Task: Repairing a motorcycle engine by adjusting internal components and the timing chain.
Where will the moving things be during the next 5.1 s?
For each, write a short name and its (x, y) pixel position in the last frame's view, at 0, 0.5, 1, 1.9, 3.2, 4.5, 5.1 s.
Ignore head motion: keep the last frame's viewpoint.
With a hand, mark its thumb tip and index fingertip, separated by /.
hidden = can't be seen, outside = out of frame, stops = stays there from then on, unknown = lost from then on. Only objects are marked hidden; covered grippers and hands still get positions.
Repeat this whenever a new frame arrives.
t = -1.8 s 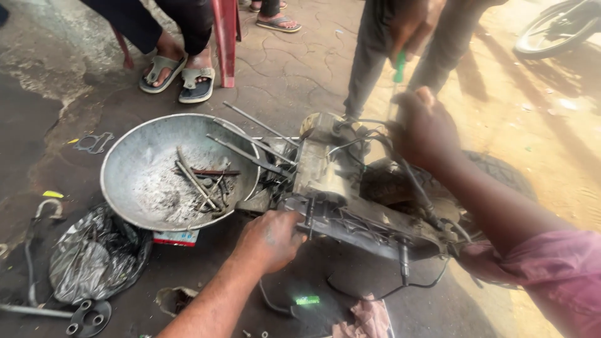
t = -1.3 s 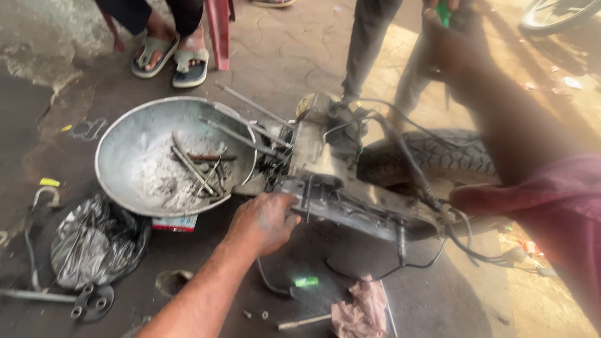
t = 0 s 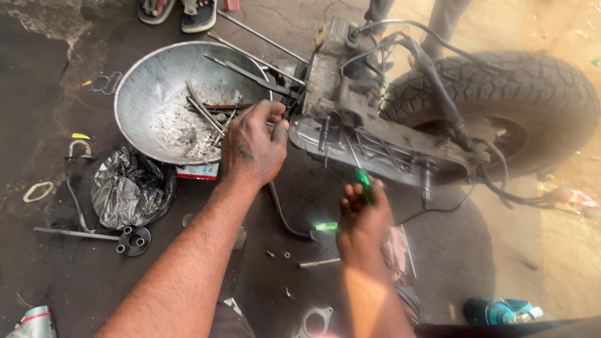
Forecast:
green-handled screwdriver: (361, 174) (332, 171) (329, 173) (321, 168) (339, 166) (322, 167) (322, 163)
left hand: (285, 123)/(282, 114) (298, 127)/(285, 98) (298, 130)/(288, 104) (282, 138)/(287, 105) (274, 138)/(283, 109) stops
right hand: (380, 183)/(368, 180) (341, 180)/(321, 182) (342, 183)/(321, 189) (327, 177)/(308, 192) (350, 172)/(328, 191) (327, 173)/(310, 192) (323, 168)/(309, 189)

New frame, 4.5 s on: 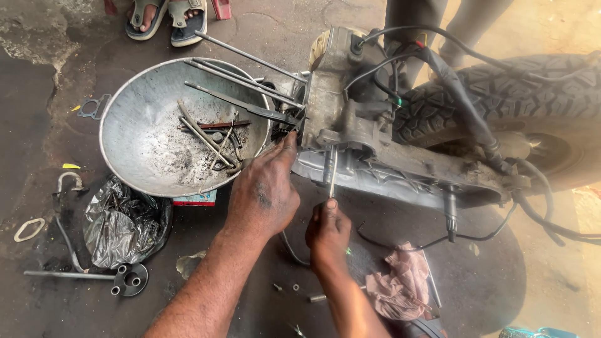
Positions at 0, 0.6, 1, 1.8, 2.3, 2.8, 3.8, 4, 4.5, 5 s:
green-handled screwdriver: (331, 195) (330, 191) (330, 189) (331, 178) (343, 191) (353, 199) (370, 214) (379, 217) (362, 225) (337, 188)
left hand: (277, 177)/(285, 134) (277, 175)/(285, 134) (277, 171)/(285, 135) (336, 183)/(302, 168) (333, 177)/(315, 157) (330, 180)/(311, 163) (328, 137)/(332, 138) (321, 142)/(328, 144) (307, 196)/(280, 190) (276, 207)/(252, 202)
right hand: (337, 200)/(318, 221) (332, 194)/(318, 218) (334, 197)/(316, 215) (339, 197)/(329, 225) (345, 198)/(341, 228) (319, 197)/(304, 202) (360, 221)/(341, 234) (369, 222)/(351, 231) (346, 234)/(341, 227) (371, 252)/(375, 260)

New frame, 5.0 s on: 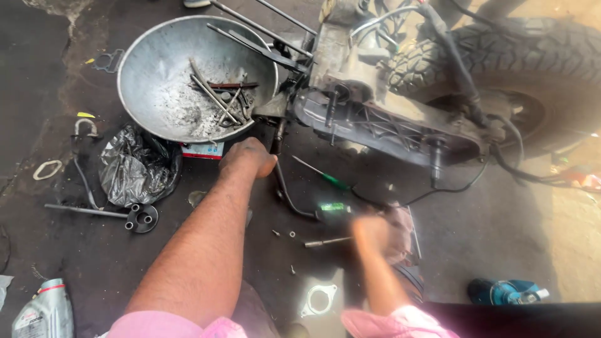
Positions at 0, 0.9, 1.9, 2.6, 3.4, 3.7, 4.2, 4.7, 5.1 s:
pink rag: (398, 235) (307, 166) (306, 166) (319, 125) (312, 133) (318, 135) (320, 135) (315, 121) (301, 157)
left hand: (277, 158)/(255, 155) (303, 151)/(297, 147) (282, 114)/(275, 112) (273, 117)/(284, 86) (273, 111)/(286, 86) (277, 106)/(284, 85) (281, 107)/(284, 85) (269, 103)/(273, 91) (246, 106)/(250, 95)
right hand: (363, 217)/(367, 225) (322, 173)/(319, 178) (342, 143)/(322, 156) (318, 137)/(323, 125) (304, 155)/(330, 115) (340, 150)/(348, 107) (337, 142)/(336, 102) (281, 148)/(305, 113) (339, 99)/(341, 110)

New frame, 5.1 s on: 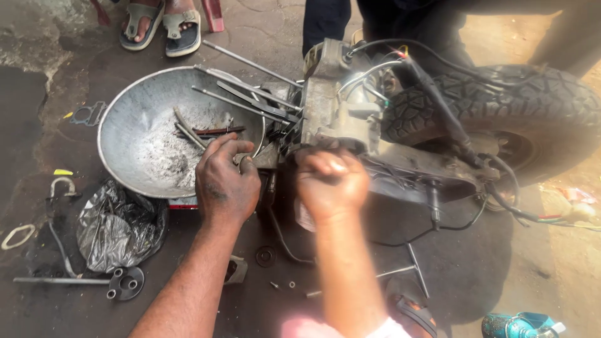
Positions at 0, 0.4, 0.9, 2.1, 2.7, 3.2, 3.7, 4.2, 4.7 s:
pink rag: (304, 208) (316, 191) (300, 235) stops
cut-open plastic tool container: (235, 269) (235, 269) (219, 271) (205, 319) (159, 247) stops
large hex key: hidden hidden hidden (259, 285) hidden hidden hidden (264, 222) (332, 176)
left hand: (246, 162)/(249, 150) (202, 160)/(203, 156) (190, 159)/(191, 150) (192, 161)/(195, 156) (196, 162)/(191, 170) unknown
right hand: (337, 147)/(341, 158) (353, 199)/(352, 193) (223, 302)/(239, 251) (213, 291)/(197, 329) (261, 252)/(261, 250) (281, 251)/(280, 254) (263, 276)/(255, 270) (272, 239)/(268, 246) (335, 173)/(326, 177)

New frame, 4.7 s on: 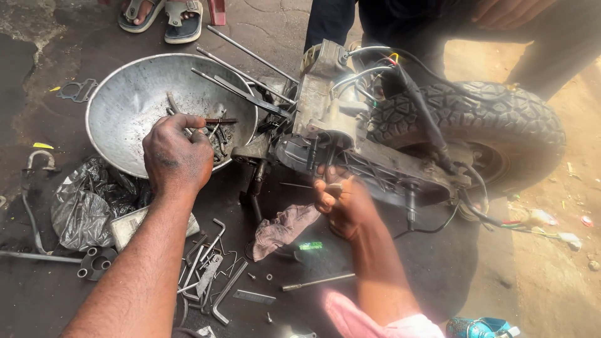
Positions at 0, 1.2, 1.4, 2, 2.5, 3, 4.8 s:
T-handle socket wrench: (336, 278) (336, 278) (336, 278) (341, 269) (362, 257) (483, 260) (326, 93)
large hex key: (330, 169) (345, 191) (351, 180) hidden hidden (338, 159) (360, 169)
left hand: (195, 134)/(201, 128) (189, 133)/(192, 128) (193, 127)/(188, 123) (260, 117)/(242, 145) (324, 173)/(307, 186) (340, 168)/(346, 168) (355, 175)/(366, 176)
right hand: (333, 166)/(324, 170) (349, 160)/(330, 158) (349, 173)/(336, 175) (344, 278)/(340, 263) (364, 263)/(344, 252) (477, 283)/(468, 267) (380, 72)/(357, 18)

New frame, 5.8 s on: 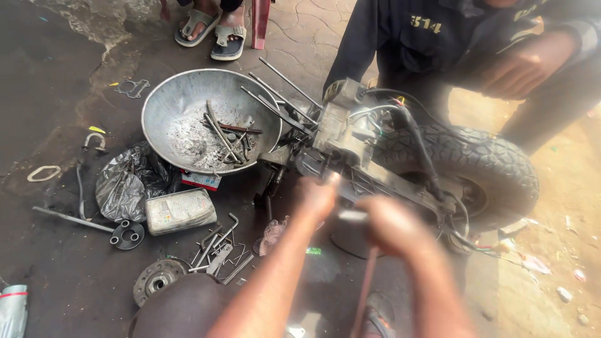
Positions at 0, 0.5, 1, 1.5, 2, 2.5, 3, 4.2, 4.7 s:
T-handle socket wrench: (366, 282) (303, 282) stops
large hex key: (326, 169) (331, 179) (343, 173) (339, 172) (335, 176) (336, 181) (337, 179) (337, 183) (337, 190)
left hand: (336, 174)/(331, 186) (316, 184)/(325, 184) (335, 193)/(321, 193) (330, 182)/(342, 196) (328, 174)/(339, 194) (329, 186)/(319, 195) (305, 173)/(297, 180) (298, 168)/(292, 177) (297, 167)/(292, 176)
right hand: (363, 203)/(358, 223) (337, 183)/(329, 182) (342, 172)/(332, 172) (350, 175)/(336, 171) (345, 171)/(333, 168) (340, 166)/(331, 168) (342, 167)/(330, 172) (346, 173)/(332, 168) (343, 178)/(330, 173)

